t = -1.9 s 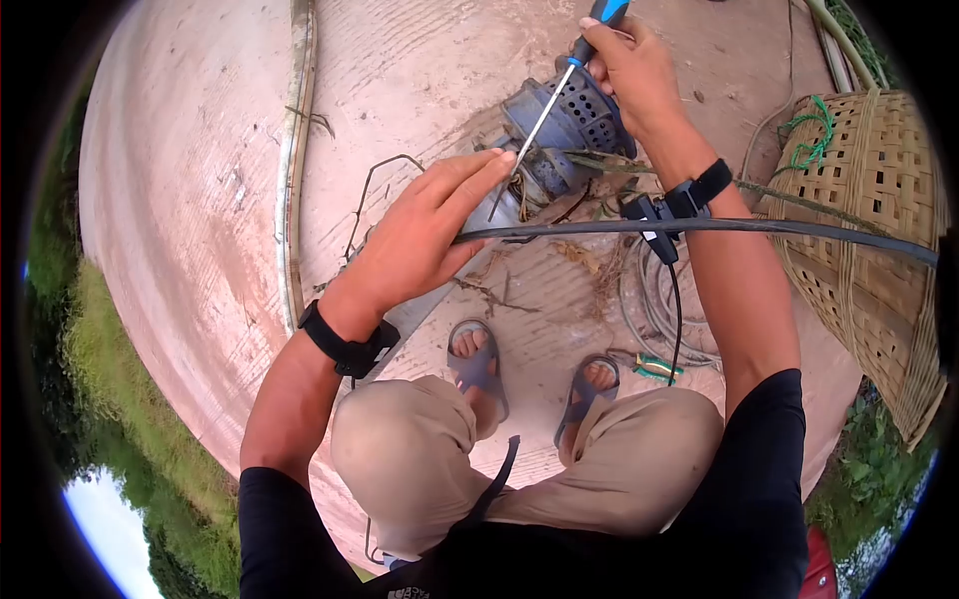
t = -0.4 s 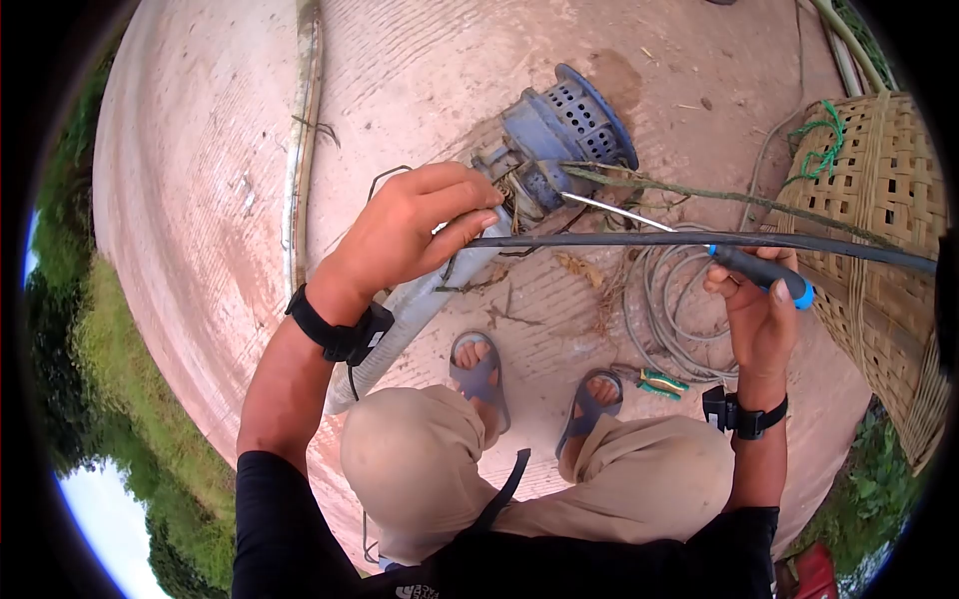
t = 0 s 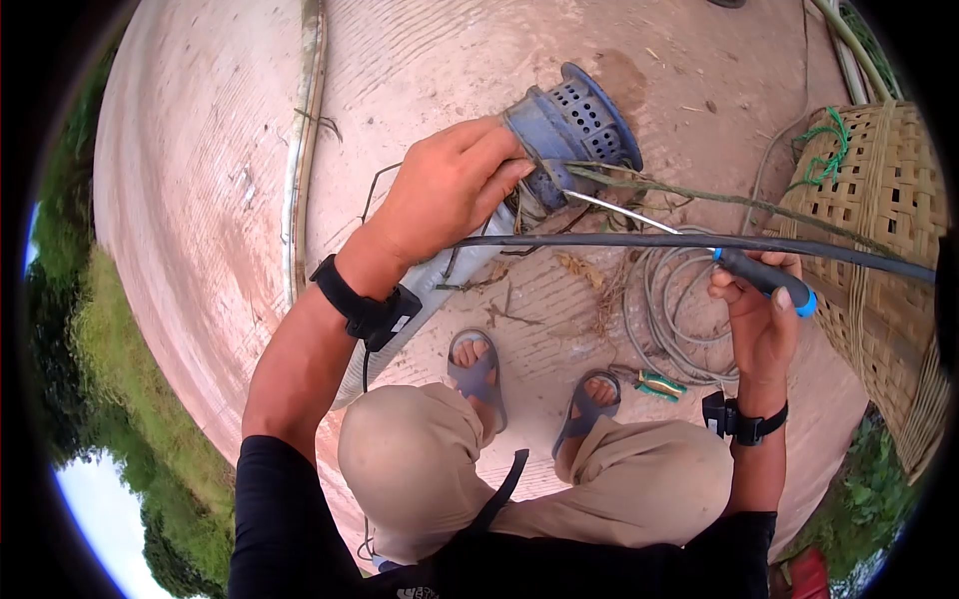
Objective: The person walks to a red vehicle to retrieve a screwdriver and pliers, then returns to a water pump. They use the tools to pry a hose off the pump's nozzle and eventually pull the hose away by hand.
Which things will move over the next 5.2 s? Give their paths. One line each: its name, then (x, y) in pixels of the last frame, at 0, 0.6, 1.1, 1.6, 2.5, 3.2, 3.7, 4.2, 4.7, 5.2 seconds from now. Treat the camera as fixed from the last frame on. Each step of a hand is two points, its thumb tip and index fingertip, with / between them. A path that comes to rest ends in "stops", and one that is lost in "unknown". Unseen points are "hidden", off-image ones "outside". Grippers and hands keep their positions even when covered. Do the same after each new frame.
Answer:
blue and black screwdriver: (716, 255) (613, 295) (550, 346) (482, 359) (496, 295) (565, 103) (580, 83) (712, 247) (651, 297) (552, 339)
thick black power cable: (704, 241) (704, 241) (620, 166) (635, 154) (652, 206) (687, 246) stops
left hand: (512, 156)/(507, 150) (445, 241)/(471, 192) (392, 201)/(379, 192) (417, 185)/(411, 186) (439, 220)/(427, 210) (441, 302)/(437, 232) (442, 292)/(437, 219) (479, 210)/(504, 175) (484, 206)/(504, 175) (482, 215)/(492, 177)
right hand: (783, 287)/(767, 253) (669, 347)/(656, 303) (547, 379)/(552, 356) (465, 388)/(470, 365) (478, 319)/(490, 311) (591, 44)/(600, 27) (589, 26)/(618, 17) (775, 270)/(766, 241) (687, 340)/(698, 309) (569, 405)/(576, 379)

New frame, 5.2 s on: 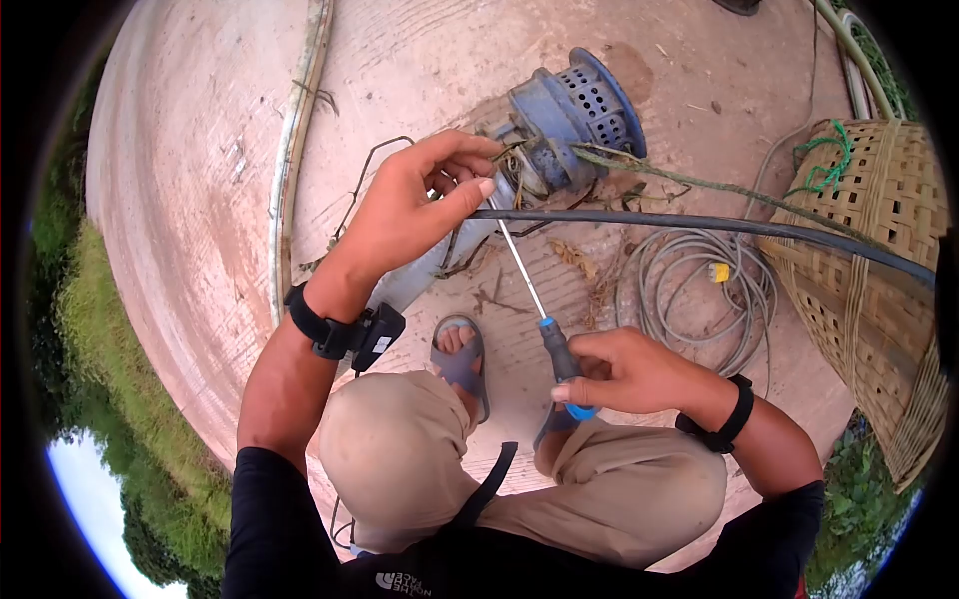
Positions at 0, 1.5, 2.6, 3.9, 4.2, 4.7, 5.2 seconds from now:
blue and black screwdriver: (547, 323) (465, 311) (666, 105) (662, 94) (629, 69) (711, 166) (690, 201)
thick black power cable: (704, 223) (704, 223) (720, 218) (752, 158) (752, 168) (745, 164) (679, 198)
left hand: (482, 187)/(495, 150) (472, 215)/(491, 165) (466, 214)/(494, 175) (502, 139)/(514, 119) (526, 144)/(526, 132) (526, 138)/(520, 123) (445, 185)/(445, 157)
right hand: (563, 394)/(569, 368) (441, 366)/(446, 345) (698, 97)/(721, 59) (700, 55)/(725, 67) (651, 28)/(666, 30) (769, 129)/(765, 129) (742, 192)/(741, 188)

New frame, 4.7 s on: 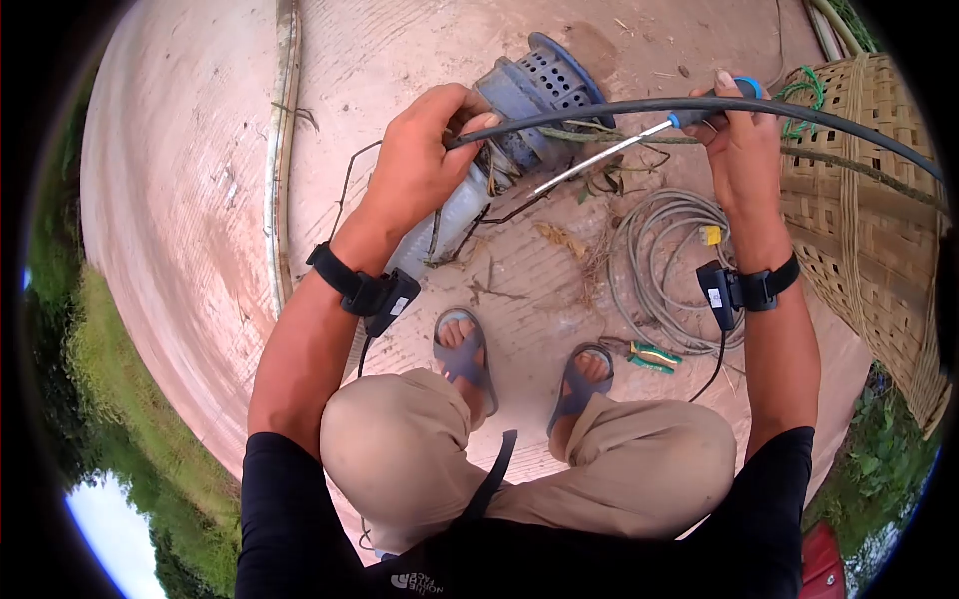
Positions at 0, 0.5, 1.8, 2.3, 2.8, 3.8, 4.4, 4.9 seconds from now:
blue and black screwdriver: (674, 120) (660, 160) (520, 185) (507, 178) (525, 176) (621, 80) (438, 103) (355, 56)
translucent white ribbed hose: (430, 240) (430, 240) (409, 225) (414, 222) (426, 216) (400, 251) stops
thick black power cable: (697, 103) (628, 144) (588, 165) (588, 165) (588, 165) (589, 142) (457, 51) (603, 34)
left hand: (483, 119)/(477, 107) (416, 176)/(414, 151) (424, 262)/(412, 187) (432, 259)/(411, 194) (437, 246)/(414, 185) (374, 211)/(366, 196) (324, 132)/(316, 133) (307, 158)/(302, 163)
right hand: (724, 72)/(722, 75) (711, 141)/(710, 138) (530, 229)/(550, 221) (537, 199)/(557, 183) (578, 193)/(582, 168) (699, 14)/(684, 11) (361, 34)/(380, 29) (335, 71)/(350, 40)

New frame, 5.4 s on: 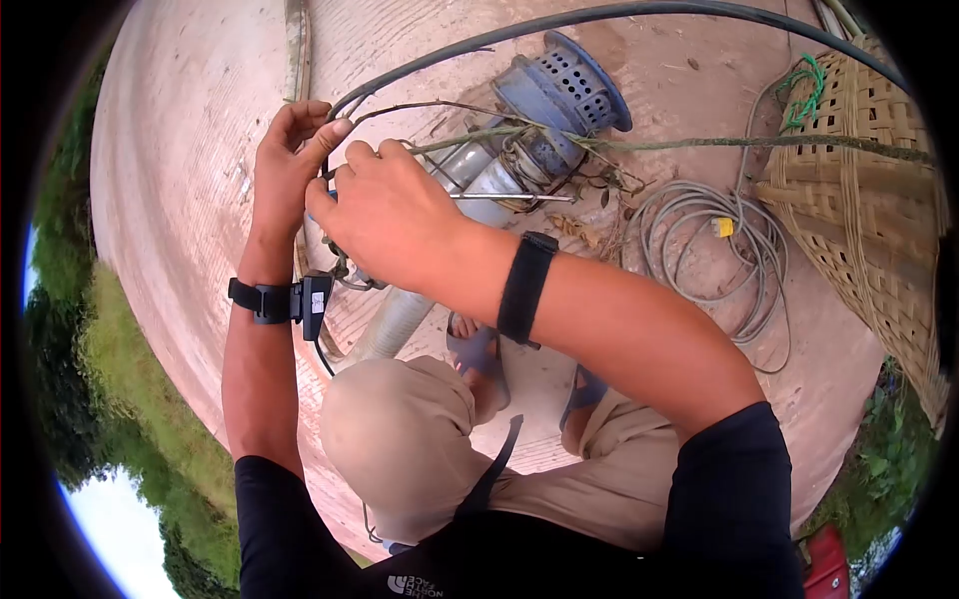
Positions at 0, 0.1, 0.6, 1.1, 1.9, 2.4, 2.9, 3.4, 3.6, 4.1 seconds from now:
blue and black screwdriver: (456, 196) (433, 184) (409, 219) (400, 187) (362, 96) (489, 262) (372, 283) (319, 281) (524, 198) (693, 169)
blue and steel water pump: (498, 136) (498, 136) (498, 136) (485, 130) (485, 130) (496, 143) (484, 131) (484, 134) (482, 129) (474, 134)
translucent white ribbed hose: (408, 307) (408, 307) (437, 198) (438, 201) (404, 243) (448, 232) (472, 185) (426, 218) (410, 213) (399, 218)
thick black power cable: (629, 9) (624, 166) stops
left hand: (325, 112)/(321, 114) (299, 142)/(299, 139) (383, 322)/(365, 270) (368, 319)/(363, 272) (365, 308)/(356, 261) (362, 305)/(362, 262) (359, 314)/(355, 273) (369, 306)/(364, 266) (367, 305)/(364, 263) (362, 308)/(359, 264)
right hand: (353, 216)/(336, 189) (341, 209)/(326, 179) (348, 265)/(336, 246) (310, 233)/(299, 213) (328, 113)/(326, 87) (430, 333)/(421, 327) (363, 289)/(348, 266) (275, 390)/(261, 358) (508, 267)/(531, 138) (745, 154)/(738, 155)

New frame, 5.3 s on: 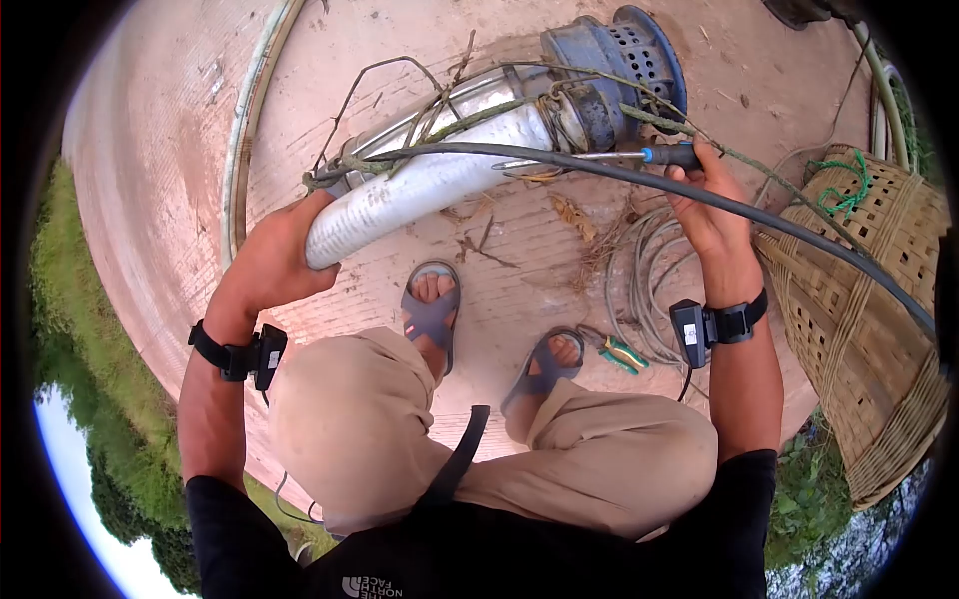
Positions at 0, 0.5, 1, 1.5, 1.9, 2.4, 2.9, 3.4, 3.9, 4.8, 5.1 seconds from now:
blue and black screwdriver: (647, 154) (688, 177) (681, 30) (393, 177) outside (678, 249) (620, 220) (698, 201) (663, 90) (514, 170) (738, 86)
blue and steel water pump: (509, 93) (508, 92) (505, 87) (520, 90) (513, 93) (532, 87) (527, 86) (524, 85) (508, 76) (531, 90) (506, 89)
translucent white ribbed hose: (417, 187) (419, 186) (411, 177) (477, 148) (429, 178) (432, 170) (422, 178) (423, 178) (425, 166) (479, 156) (443, 179)
left hand: (330, 260)/(336, 208) (332, 261)/(337, 210) (327, 252)/(334, 203) (323, 253)/(336, 200) (338, 261)/(344, 193) (356, 252)/(358, 183) (360, 258)/(359, 189) (357, 256)/(360, 188) (353, 245)/(355, 175) (366, 266)/(371, 207) (368, 256)/(368, 195)
right hand: (699, 135)/(689, 144) (742, 166)/(730, 177) outside (308, 177)/(305, 155) unknown

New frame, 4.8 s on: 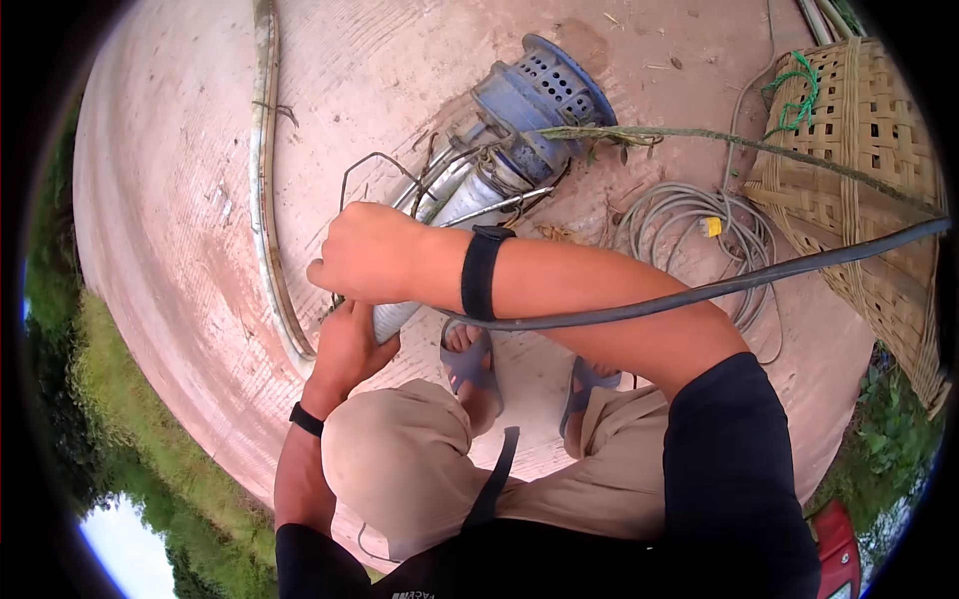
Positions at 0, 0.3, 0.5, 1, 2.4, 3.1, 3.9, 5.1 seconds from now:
blue and black screwdriver: (450, 223) (477, 110) (706, 121) (639, 196) (469, 223) (637, 245) (631, 230) (631, 230)
blue and steel water pump: (474, 144) (453, 152) (462, 146) (462, 143) (467, 152) (474, 141) stops
translucent white ribbed hose: (454, 214) (430, 243) (429, 243) (426, 245) (461, 200) (433, 248) (433, 248) (437, 272)
left hand: (390, 331)/(379, 282) (389, 322)/(373, 273) (391, 322)/(374, 273) (393, 326)/(376, 273) (384, 330)/(379, 279) (432, 220)/(417, 169) (472, 223)/(457, 153) (450, 233)/(456, 199)
right hand: (344, 271)/(346, 259) outside (777, 89)/(763, 92) (687, 186)/(676, 188) (375, 302)/(347, 289) (673, 201)/(675, 205) (493, 233)/(462, 215) (489, 188)/(484, 188)

